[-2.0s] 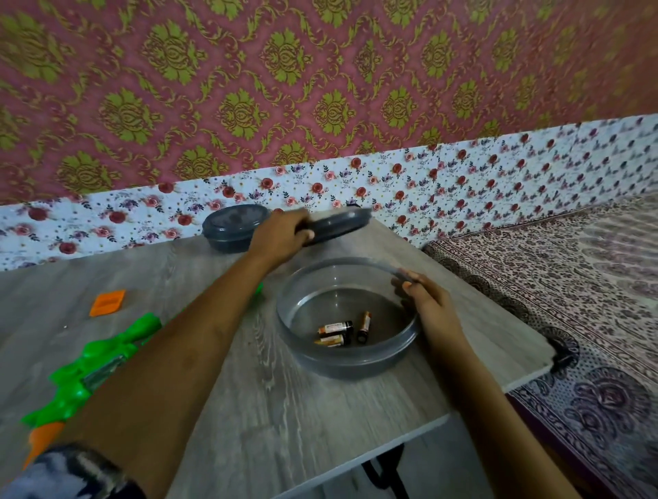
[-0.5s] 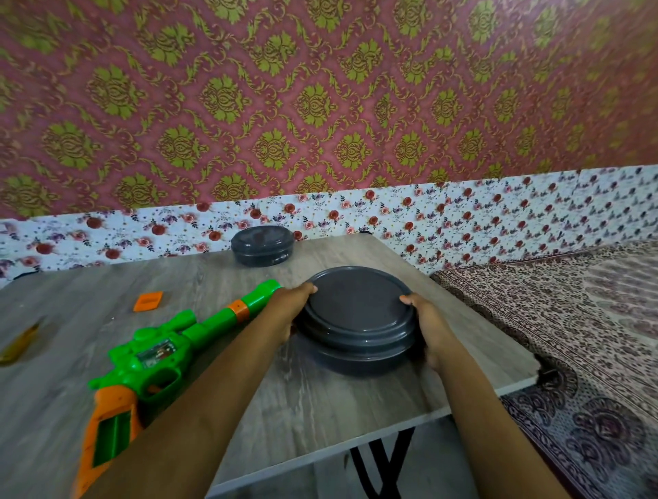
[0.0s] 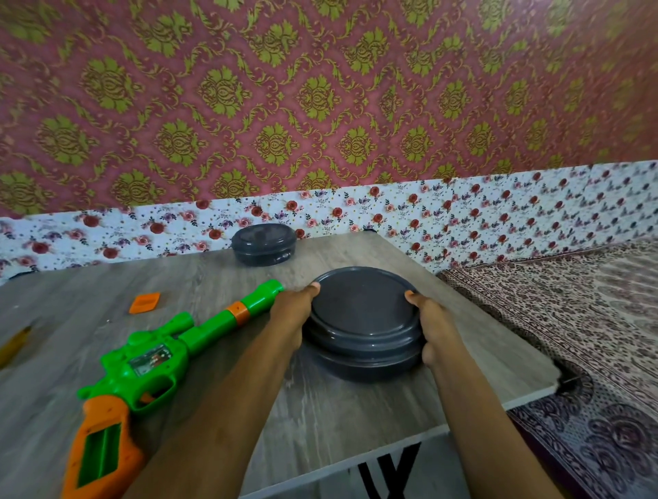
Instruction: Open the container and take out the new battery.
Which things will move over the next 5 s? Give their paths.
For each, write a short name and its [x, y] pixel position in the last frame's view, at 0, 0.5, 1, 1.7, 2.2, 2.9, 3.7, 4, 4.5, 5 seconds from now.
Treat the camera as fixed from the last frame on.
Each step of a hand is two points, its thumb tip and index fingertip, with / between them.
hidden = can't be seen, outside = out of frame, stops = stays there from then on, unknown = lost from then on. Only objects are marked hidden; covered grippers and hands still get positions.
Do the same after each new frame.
large grey plastic container: [364, 362] [364, 355] [358, 313] [339, 250] [328, 245] [339, 246] stops
large dark round lid: [364, 305] [364, 303] [358, 272] [339, 226] [330, 223] [339, 226] stops
small grey plastic container: [264, 254] [264, 254] [264, 254] [264, 254] [269, 250] [287, 268] [383, 344] [400, 386] [410, 386] [408, 379]
small dark round lid: [263, 237] [263, 237] [263, 237] [263, 237] [257, 233] [288, 245] [387, 306] [405, 342] stops
left hand: [319, 282]/[310, 296] [320, 277]/[298, 282] [336, 297]/[337, 279] [313, 241]/[318, 232] [283, 223]/[282, 209] [282, 251]/[273, 244] [382, 312]/[358, 304] [364, 351]/[365, 363] [417, 393]/[403, 332] [415, 386]/[381, 348]
right hand: [400, 294]/[399, 300] [408, 277]/[409, 293] [365, 307]/[392, 264] [338, 246]/[361, 224] [335, 233]/[355, 212] [306, 255]/[319, 247] [428, 317]/[432, 303] [416, 386]/[441, 332] [385, 411]/[451, 330] [384, 400]/[457, 330]

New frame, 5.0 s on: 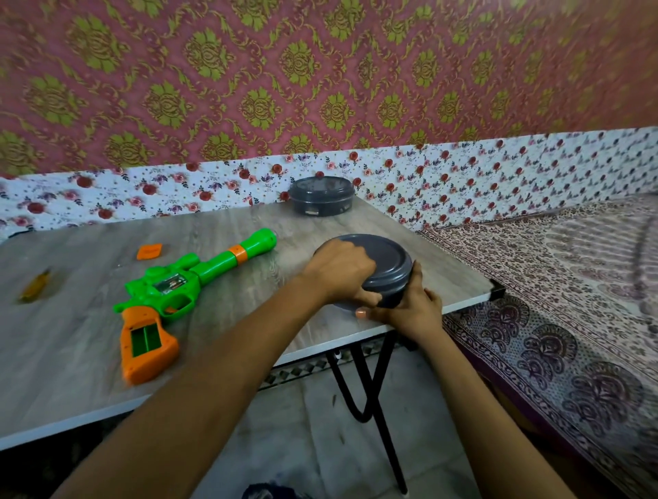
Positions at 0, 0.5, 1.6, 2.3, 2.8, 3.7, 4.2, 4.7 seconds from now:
small grey plastic container: [378, 291] [360, 291] [357, 274] stops
small dark round lid: [372, 258] [377, 255] [326, 228] stops
blue AA battery: hidden hidden [329, 263] [329, 263] hidden hidden [302, 227] [292, 241]
blue AA battery: hidden hidden [356, 253] [354, 253] hidden hidden [326, 265] [324, 264]
left hand: [383, 291]/[357, 269] [383, 269]/[359, 253] [303, 226]/[300, 229] [326, 252]/[319, 250] [327, 271]/[332, 272] [324, 272]/[328, 277] [313, 224]/[304, 215] [300, 236]/[300, 232]
right hand: [360, 306]/[417, 255] [359, 307]/[416, 257] [391, 245]/[384, 239] [352, 258]/[345, 242] [354, 266]/[356, 257] [356, 261]/[356, 256] [333, 259]/[330, 251] [328, 265]/[321, 255]

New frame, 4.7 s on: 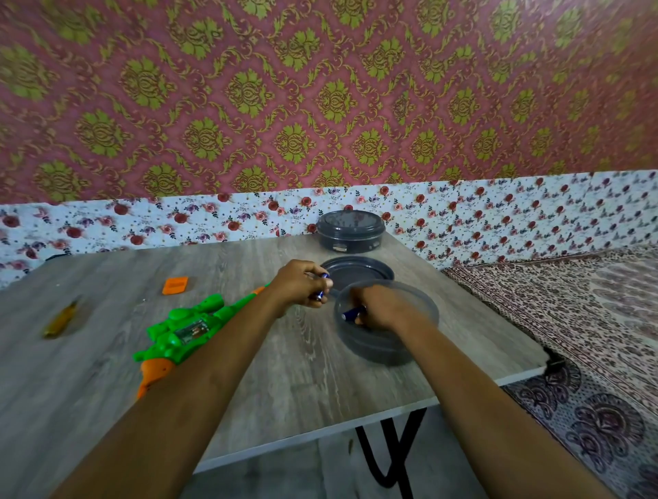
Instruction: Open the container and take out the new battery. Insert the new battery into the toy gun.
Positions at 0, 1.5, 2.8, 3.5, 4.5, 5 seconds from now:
green and orange toy gun: [191, 330] [191, 330] [191, 330] [193, 333] [151, 245] [140, 270]
blue AA battery: [321, 287] [301, 299] [203, 294] [222, 299] [217, 274] [199, 280]
blue AA battery: [354, 314] [354, 310] [240, 282] [236, 299] [240, 273] [229, 281]
blue AA battery: hidden hidden [250, 287] [246, 300] [248, 277] [238, 286]
left hand: [330, 283]/[329, 279] [310, 291]/[308, 287] [188, 285]/[181, 273] [165, 321]/[148, 319] [155, 257]/[148, 254] [147, 278]/[143, 275]
right hand: [358, 316]/[351, 303] [359, 310]/[364, 304] [221, 279]/[217, 280] [218, 299]/[214, 295] [215, 268]/[224, 267] [205, 279]/[206, 272]

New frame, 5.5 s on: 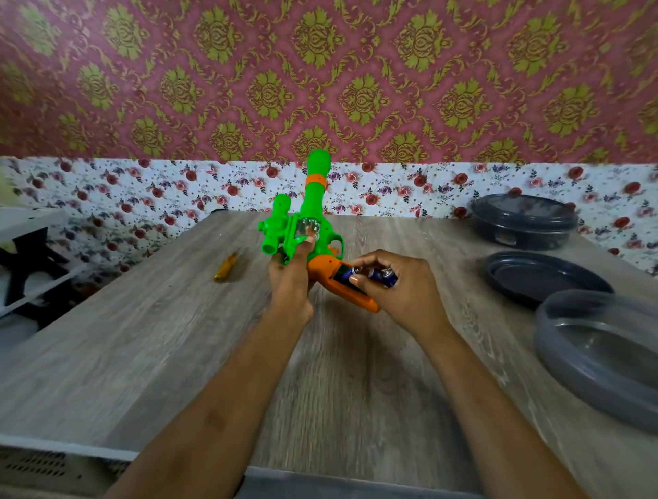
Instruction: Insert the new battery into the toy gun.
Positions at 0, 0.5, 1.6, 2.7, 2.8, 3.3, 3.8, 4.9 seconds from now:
green and orange toy gun: [307, 230] [309, 237] [324, 236] [320, 238] [320, 240] [322, 241] [319, 240] [328, 237]
blue AA battery: [347, 277] [350, 278] [334, 263] hidden hidden hidden hidden hidden
blue AA battery: [380, 275] [388, 274] [417, 291] [353, 281] [352, 282] [367, 287] [357, 288] [356, 300]
blue AA battery: [390, 280] [396, 280] [425, 301] [381, 289] [382, 290] [388, 288] [406, 285] [400, 288]
left hand: [313, 239]/[301, 237] [313, 244]/[305, 244] [314, 243]/[323, 239] [321, 245]/[315, 245] [322, 247]/[312, 250] [324, 245]/[314, 249] [319, 246]/[310, 251] [326, 246]/[312, 249]
right hand: [352, 276]/[351, 263] [358, 282]/[359, 272] [403, 278]/[406, 279] [350, 282]/[349, 267] [350, 282]/[349, 265] [348, 289]/[361, 282] [368, 291]/[366, 275] [396, 267]/[392, 256]

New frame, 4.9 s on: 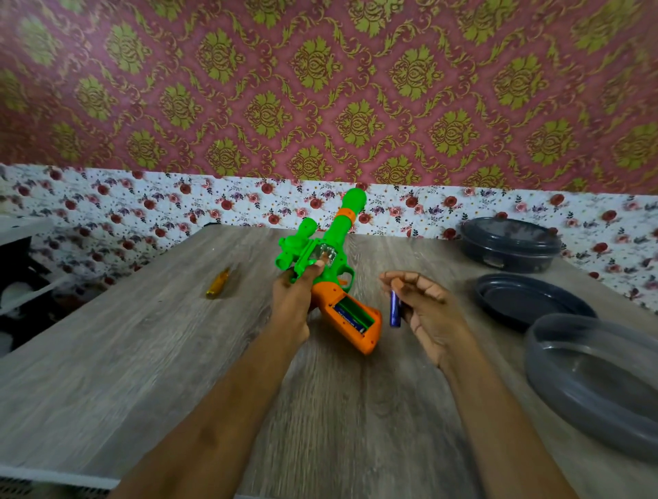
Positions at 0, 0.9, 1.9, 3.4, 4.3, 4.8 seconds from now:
green and orange toy gun: [324, 255] [322, 258] [340, 260] [371, 258] [398, 259] [401, 257]
orange battery cover: hidden hidden hidden [308, 267] [324, 266] [317, 267]
blue AA battery: [350, 319] [350, 320] [356, 328] [365, 340] [372, 330] [375, 329]
blue AA battery: [395, 309] [389, 344] [364, 301] [378, 337] [385, 328] [388, 327]
left hand: [321, 264]/[306, 266] [322, 265]/[311, 266] [337, 266]/[330, 260] [355, 267]/[360, 265] [328, 276]/[313, 267] [304, 270]/[305, 267]
right hand: [391, 288]/[386, 276] [378, 366]/[396, 341] [353, 301]/[352, 290] [365, 294]/[363, 292] [375, 295]/[381, 288] [377, 293]/[383, 287]

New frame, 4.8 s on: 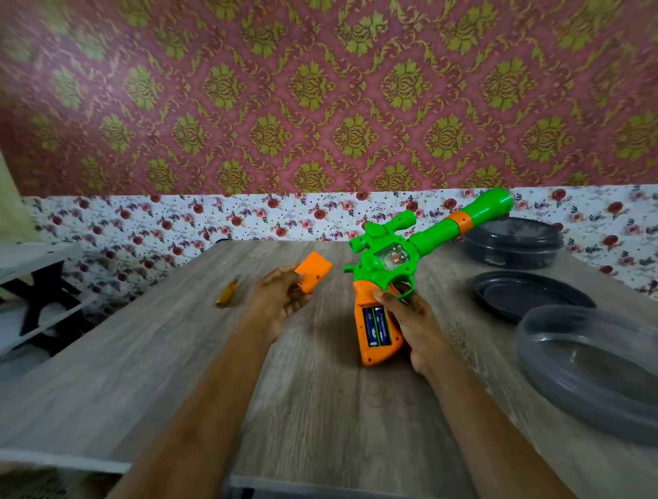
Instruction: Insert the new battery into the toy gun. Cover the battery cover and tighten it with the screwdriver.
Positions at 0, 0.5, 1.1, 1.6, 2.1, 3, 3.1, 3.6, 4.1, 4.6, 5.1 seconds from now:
orange battery cover: [313, 272] [325, 293] [353, 305] [341, 317] [353, 318] [362, 323] [363, 324] [363, 322] [365, 319] [363, 324] [363, 324]
left hand: [302, 275]/[303, 272] [325, 279]/[330, 273] [354, 295]/[352, 287] [342, 304]/[338, 303] [352, 309]/[342, 306] [359, 314]/[349, 295] [358, 311]/[350, 298] [280, 286]/[285, 293] [286, 276]/[283, 279] [307, 288]/[304, 294] [292, 301]/[290, 309]
right hand: [371, 293]/[377, 287] [376, 287]/[382, 276] [369, 290]/[374, 277] [369, 293]/[373, 283] [369, 292]/[372, 282] [361, 298]/[362, 276] [363, 299]/[366, 278] [360, 302]/[366, 283] stops

